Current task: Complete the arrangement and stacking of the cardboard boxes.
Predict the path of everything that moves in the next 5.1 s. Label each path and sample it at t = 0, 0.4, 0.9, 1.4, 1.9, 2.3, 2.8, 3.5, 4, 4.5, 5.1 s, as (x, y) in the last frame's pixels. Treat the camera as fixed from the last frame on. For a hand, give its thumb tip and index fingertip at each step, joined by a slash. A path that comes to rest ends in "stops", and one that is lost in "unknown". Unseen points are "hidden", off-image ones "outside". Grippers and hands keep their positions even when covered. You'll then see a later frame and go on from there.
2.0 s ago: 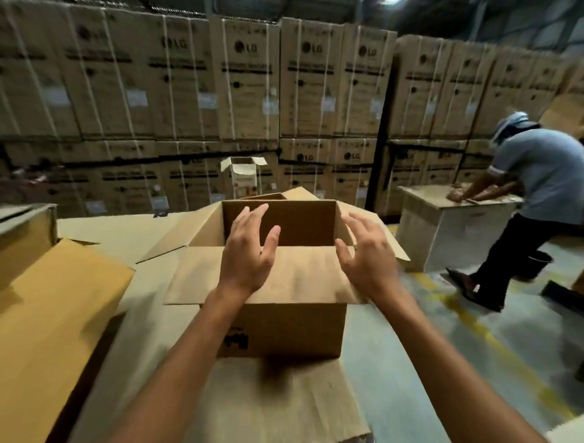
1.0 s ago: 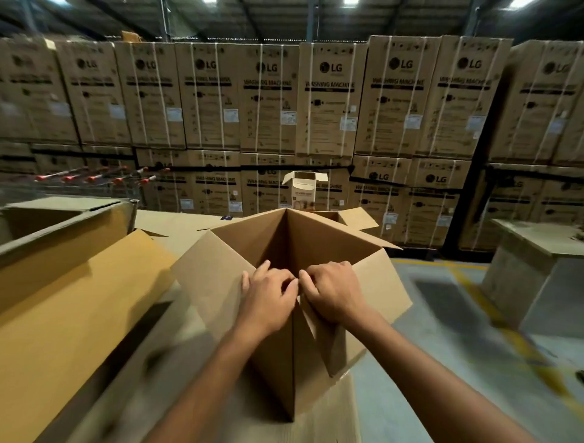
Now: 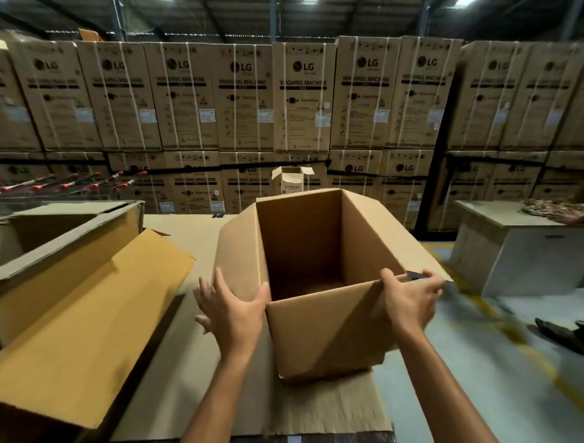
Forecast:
large deep brown cardboard box: (315, 279) (328, 320) (321, 383) outside hidden outside outside outside outside outside outside
left hand: (269, 285)/(221, 270) (258, 328)/(187, 350) (220, 438)/outside outside outside outside outside outside outside outside outside
right hand: (386, 271)/(424, 274) (418, 359)/(416, 372) outside (225, 392)/(211, 436) outside outside outside outside outside outside outside

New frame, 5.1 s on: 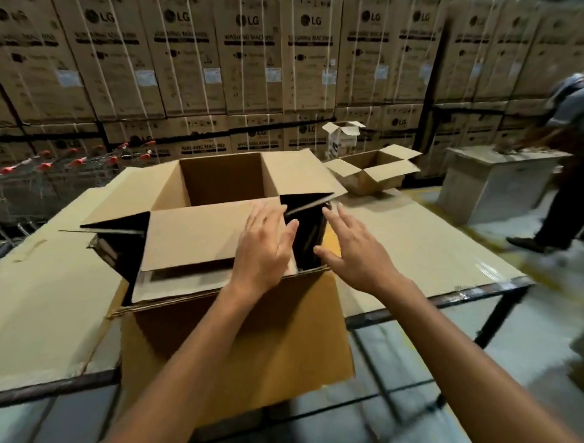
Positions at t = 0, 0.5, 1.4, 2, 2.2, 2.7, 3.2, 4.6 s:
shallow brown cardboard box: (371, 172) (371, 172) (371, 172) (371, 172) (371, 172) (371, 172) (371, 172) (389, 176)
left hand: (294, 220)/(287, 206) (555, 370)/(539, 346) outside (557, 233)/(547, 226) (541, 209)/(529, 205) (459, 175)/(450, 171) (411, 147)/(405, 142) (420, 164)/(412, 188)
right hand: (315, 244)/(325, 204) outside outside outside (562, 213)/(557, 207) (474, 179)/(467, 173) (423, 143)/(417, 137) (401, 168)/(399, 174)

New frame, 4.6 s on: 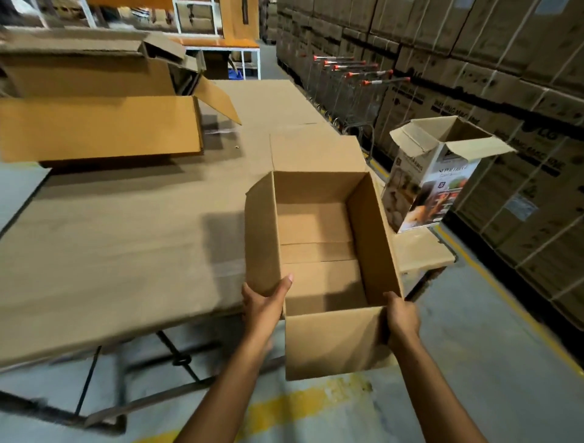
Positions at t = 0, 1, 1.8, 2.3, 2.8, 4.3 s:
shallow brown cardboard box: (324, 251) outside outside outside outside outside
left hand: (294, 271)/(251, 277) outside unknown
right hand: (386, 292)/(389, 304) outside/(76, 355) outside outside outside outside

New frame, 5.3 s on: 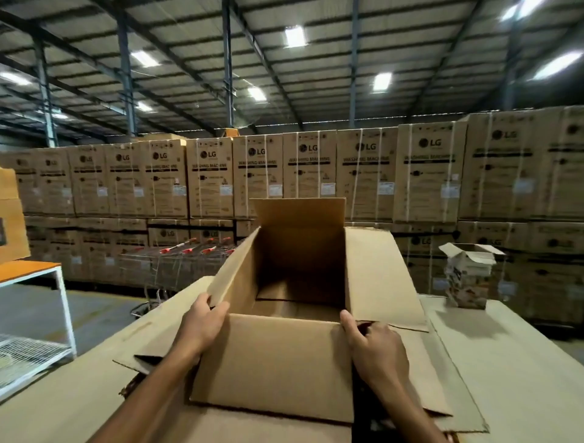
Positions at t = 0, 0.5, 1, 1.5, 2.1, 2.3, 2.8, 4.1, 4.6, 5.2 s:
shallow brown cardboard box: (294, 301) (295, 322) (287, 334) (289, 331) (289, 331) (289, 331) (289, 331) hidden hidden hidden
left hand: (225, 300)/(214, 293) (218, 311)/(213, 318) (231, 323)/(239, 315) (251, 363)/(243, 378) (244, 362)/(250, 359) (237, 379)/(250, 351) outside unknown
right hand: (346, 307)/(354, 346) (333, 332)/(343, 366) (324, 336)/(334, 356) (270, 362)/(294, 395) (274, 372)/(292, 380) (268, 389)/(292, 361) outside unknown

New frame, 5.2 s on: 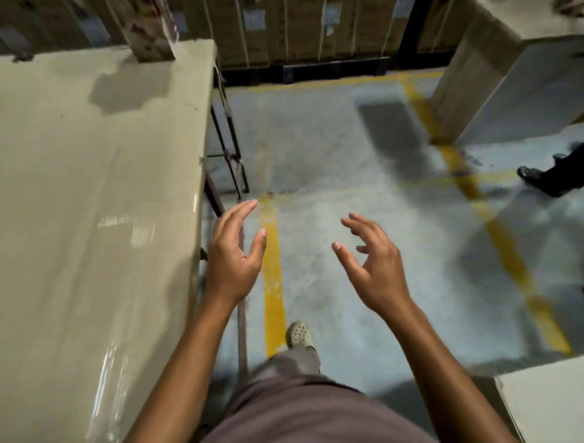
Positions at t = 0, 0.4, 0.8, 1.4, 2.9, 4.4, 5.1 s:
small printed product carton: (146, 27) (146, 27) (146, 27) (146, 27) (124, 32) outside outside
left hand: (260, 229)/(255, 203) (260, 106)/(253, 87) (255, 55)/(243, 45) outside outside outside outside
right hand: (337, 243)/(341, 221) (314, 110)/(313, 101) (292, 50)/(286, 47) outside outside outside outside

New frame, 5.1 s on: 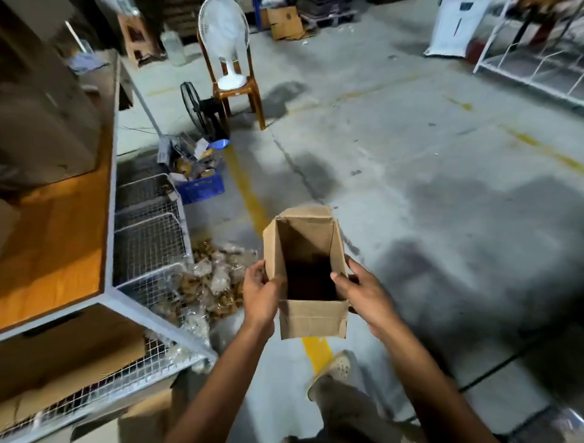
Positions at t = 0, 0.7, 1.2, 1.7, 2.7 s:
small printed product carton: (307, 269) (465, 150) outside outside outside
left hand: (281, 281)/(270, 265) (437, 150)/(435, 131) outside outside outside
right hand: (329, 271)/(335, 253) (480, 166)/(505, 158) outside outside outside

